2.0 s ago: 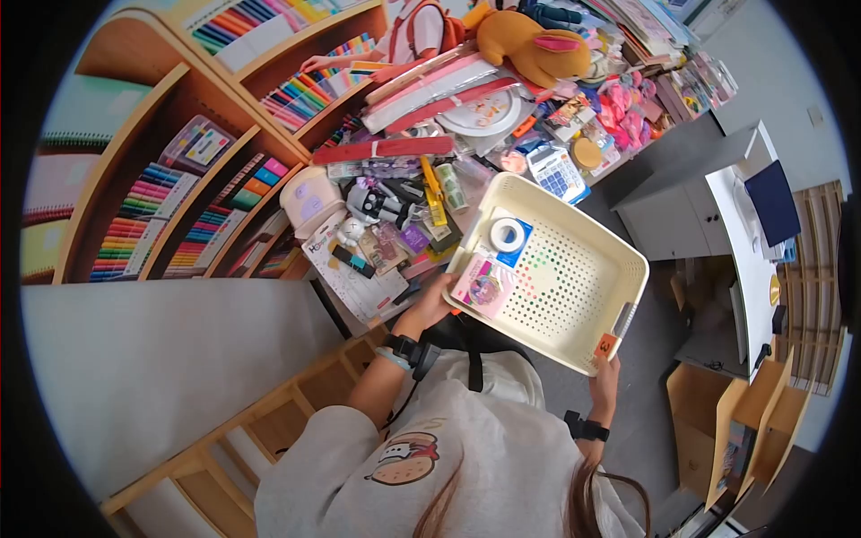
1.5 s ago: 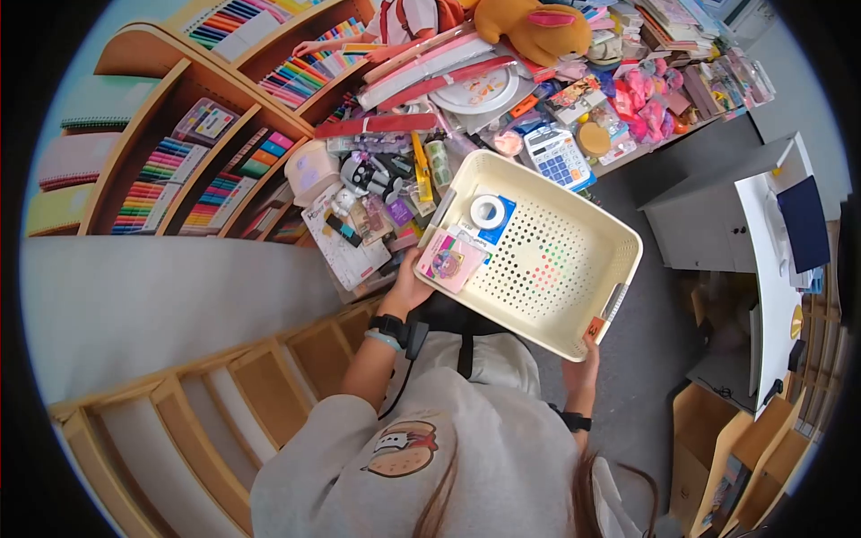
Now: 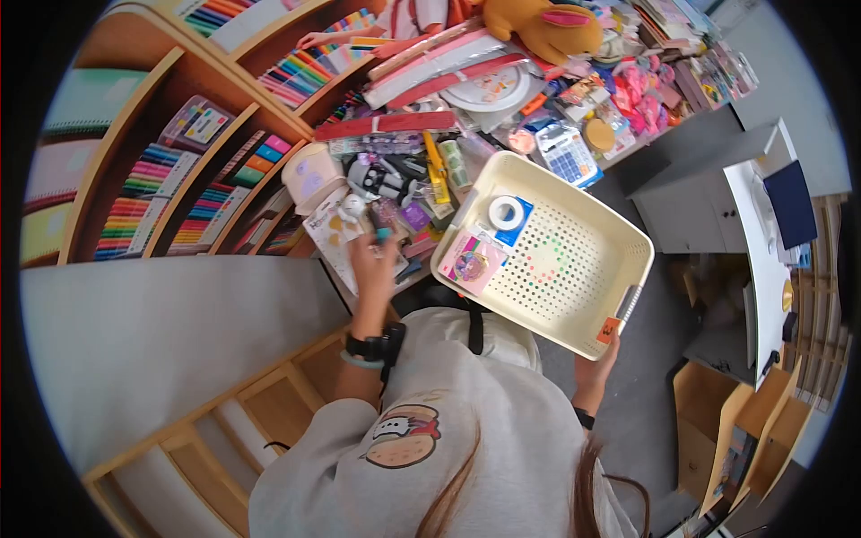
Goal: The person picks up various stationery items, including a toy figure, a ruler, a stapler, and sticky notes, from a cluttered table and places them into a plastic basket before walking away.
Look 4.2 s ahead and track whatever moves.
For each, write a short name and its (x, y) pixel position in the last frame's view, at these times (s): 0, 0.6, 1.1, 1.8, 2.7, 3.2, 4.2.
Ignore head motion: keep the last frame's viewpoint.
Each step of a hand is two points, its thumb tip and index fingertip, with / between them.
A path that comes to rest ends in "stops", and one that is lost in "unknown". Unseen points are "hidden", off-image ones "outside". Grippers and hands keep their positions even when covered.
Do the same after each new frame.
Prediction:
small teal and black item: (381, 235) (460, 259) (513, 275) (513, 275) (516, 287) (514, 283) (509, 276)
gray and black toy figure body: (377, 178) (377, 178) (377, 178) (382, 181) (581, 281) (534, 290) (530, 274)
left hand: (393, 240)/(380, 242) (534, 292)/(524, 270) (358, 210)/(337, 196) (386, 188)/(349, 168) (581, 282)/(608, 250) (534, 279)/(544, 249) (366, 217)/(358, 194)

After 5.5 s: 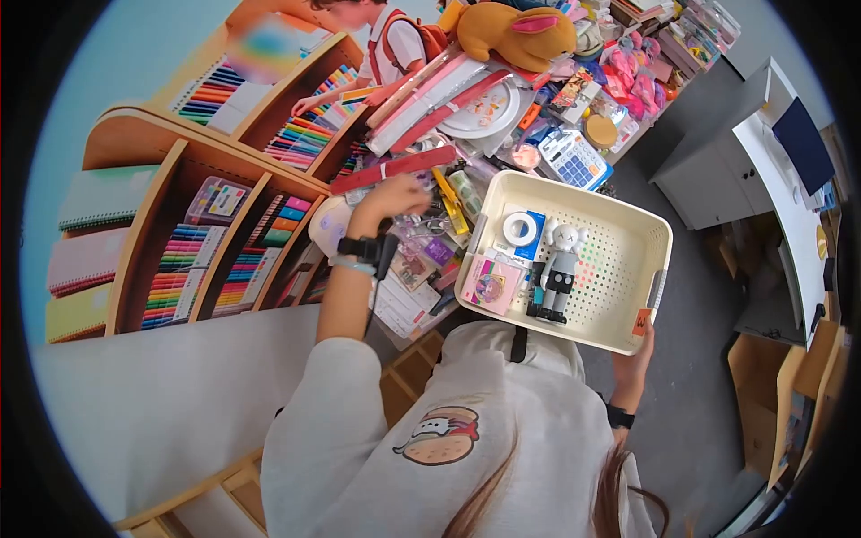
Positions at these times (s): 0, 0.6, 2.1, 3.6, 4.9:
translucent purple trinket: (422, 180) hidden (427, 252) (552, 279) (594, 301)
left hand: (430, 197)/(428, 202) (409, 206)/(394, 201) (434, 254)/(424, 248) (575, 275)/(569, 261) (430, 260)/(428, 257)

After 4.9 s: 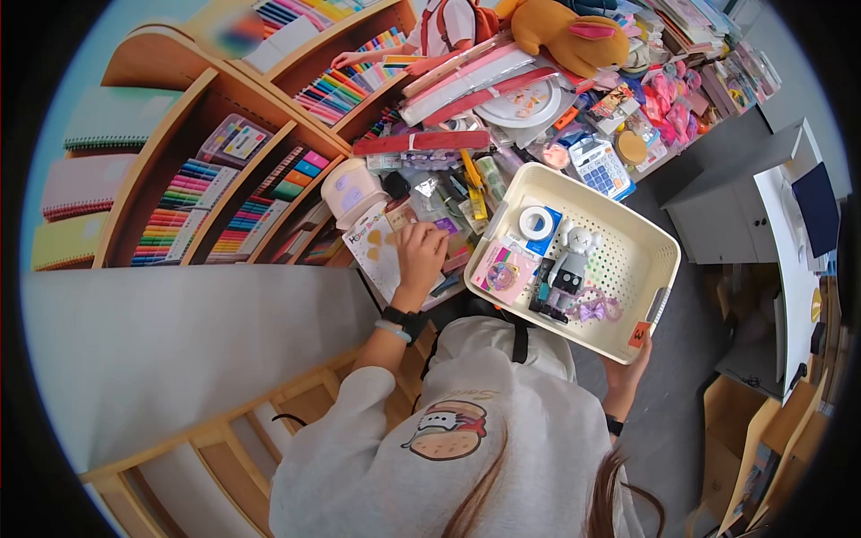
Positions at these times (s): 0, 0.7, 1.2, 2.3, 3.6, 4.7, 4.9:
purple and clear packet: (441, 223) (593, 303) (582, 303) (591, 304) hidden hidden hidden
pinkish-brown stationery pack: (401, 219) (401, 219) (419, 224) (533, 232) (602, 297) (600, 306) (600, 306)
long red ruler case: (421, 143) (421, 143) (421, 143) (421, 143) (418, 143) (440, 116) (454, 147)
left hand: (446, 239)/(445, 235) (580, 314)/(584, 310) (432, 229)/(426, 226) (524, 265)/(506, 261) (421, 156)/(409, 131) (439, 130)/(434, 103) (457, 164)/(463, 137)

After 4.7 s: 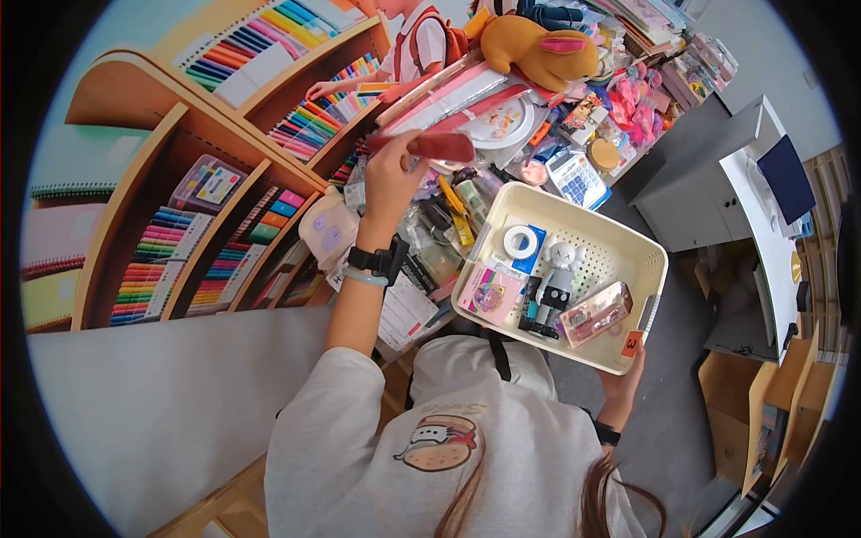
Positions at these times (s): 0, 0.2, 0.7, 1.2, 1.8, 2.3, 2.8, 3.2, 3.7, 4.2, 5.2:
long red ruler case: (425, 145) (446, 177) (398, 296) (406, 296) stops
small black object: (375, 223) (375, 223) (375, 223) (375, 223) (373, 220) (371, 217) (528, 250) (528, 312) stops
small pale teal box: (355, 195) (355, 195) (355, 195) (355, 195) (355, 195) (355, 195) (355, 195) (355, 195) (367, 197) (531, 253) (627, 279)
left hand: (425, 160)/(419, 133) (449, 195)/(454, 166) (406, 312)/(413, 296) (425, 321)/(425, 300) (378, 225)/(376, 217) (377, 226)/(378, 221) (523, 265)/(512, 247) (499, 257)/(499, 245) (359, 213)/(349, 192) (521, 283)/(502, 252) (407, 217)/(402, 218)

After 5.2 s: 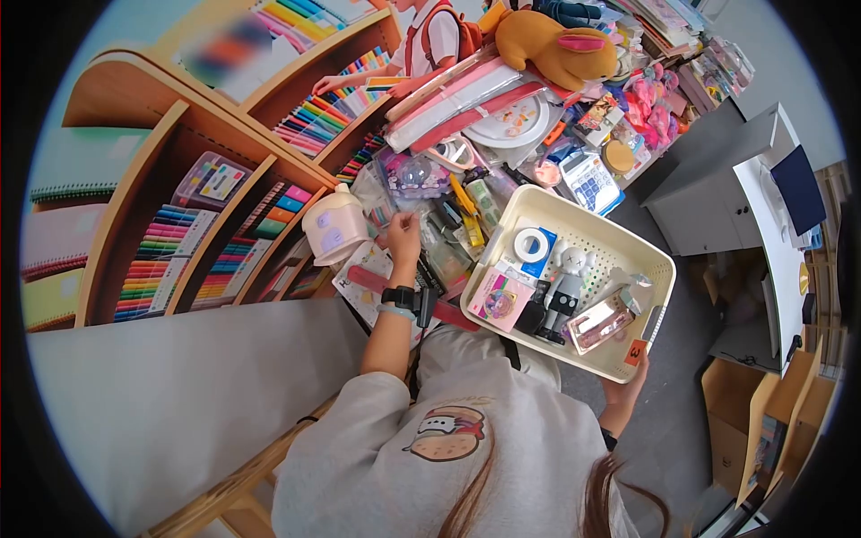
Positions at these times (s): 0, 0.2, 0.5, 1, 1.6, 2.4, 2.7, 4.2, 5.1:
pinkish-brown stationery pack: (603, 321) (603, 321) (602, 320) (602, 324) (601, 320) (602, 322) (602, 320) (616, 313) (620, 308)
clear plastic packet: (402, 208) (395, 215) (390, 228) (593, 266) (599, 281) (597, 284) (599, 281) hidden hidden
dark gray-green labeled box: (445, 260) (445, 260) (445, 260) (445, 260) (448, 262) (437, 253) (418, 246) (595, 312) (595, 309)
left hand: (417, 215)/(411, 216) (409, 227)/(404, 227) (404, 248)/(399, 247) (577, 302)/(578, 295) (451, 217)/(427, 218) (410, 235)/(413, 235) (388, 239)/(398, 232) (439, 188)/(431, 194) (407, 177)/(415, 188)

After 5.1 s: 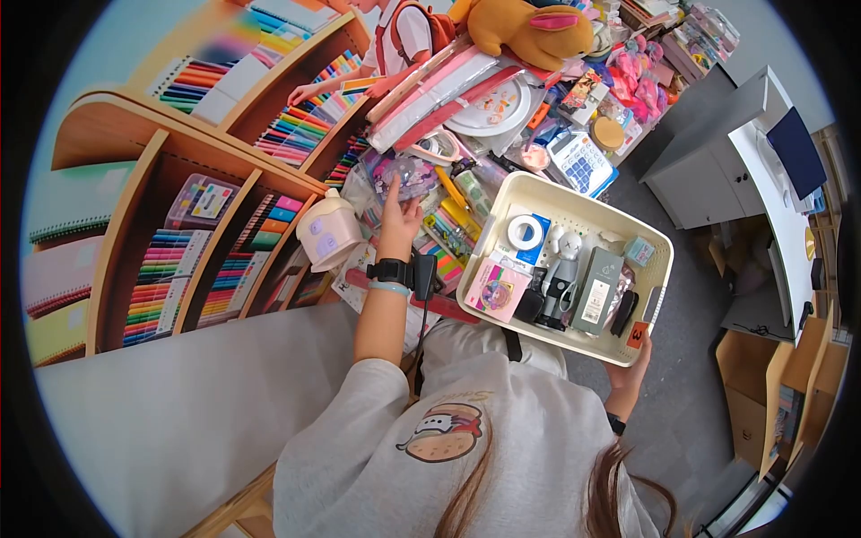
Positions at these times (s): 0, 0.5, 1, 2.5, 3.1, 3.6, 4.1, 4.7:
yellow utility knife: (451, 190) (450, 187) (444, 185) (539, 284) (540, 279) (540, 279) (537, 279) (537, 289)
pale green washi tape tube: (472, 192) (470, 189) (462, 191) (577, 298) stops
yellow blister pack: hidden hidden hidden (448, 216) (456, 223) (442, 229) (405, 245) (543, 233)
left hand: (392, 176)/(403, 185) (479, 193)/(464, 198) (477, 199)/(444, 198) (499, 226)/(494, 222) (463, 220)/(420, 227) (452, 225)/(417, 217) (406, 246)/(379, 226) (539, 217)/(541, 214)

